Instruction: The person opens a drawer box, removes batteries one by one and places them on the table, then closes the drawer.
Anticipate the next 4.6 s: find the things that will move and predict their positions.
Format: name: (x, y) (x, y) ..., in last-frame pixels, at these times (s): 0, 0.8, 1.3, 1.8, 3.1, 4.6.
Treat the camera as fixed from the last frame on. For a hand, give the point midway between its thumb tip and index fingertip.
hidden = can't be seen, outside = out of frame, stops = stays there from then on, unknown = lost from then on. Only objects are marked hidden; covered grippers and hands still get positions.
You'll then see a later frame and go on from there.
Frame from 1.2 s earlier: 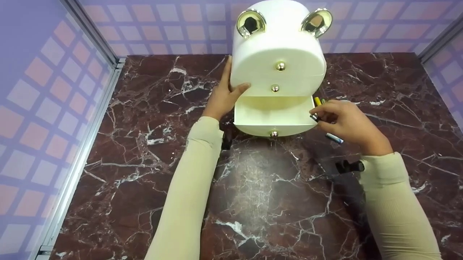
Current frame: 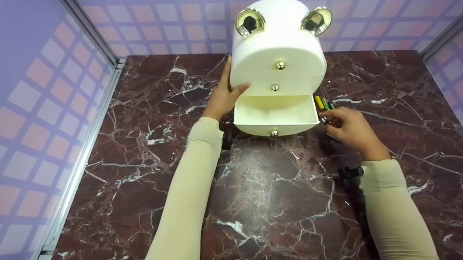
right hand: (321, 118) (317, 121) (317, 123) (316, 124) (313, 115) (270, 137)

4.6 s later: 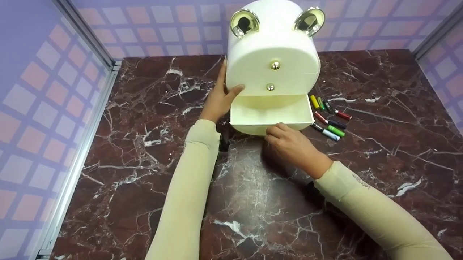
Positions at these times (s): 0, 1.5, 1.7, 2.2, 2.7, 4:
white drawer with gold knob: (271, 116) (271, 106) (271, 104) (271, 102) (268, 100) (266, 100)
right hand: (267, 136) (266, 119) (267, 117) (265, 110) stops

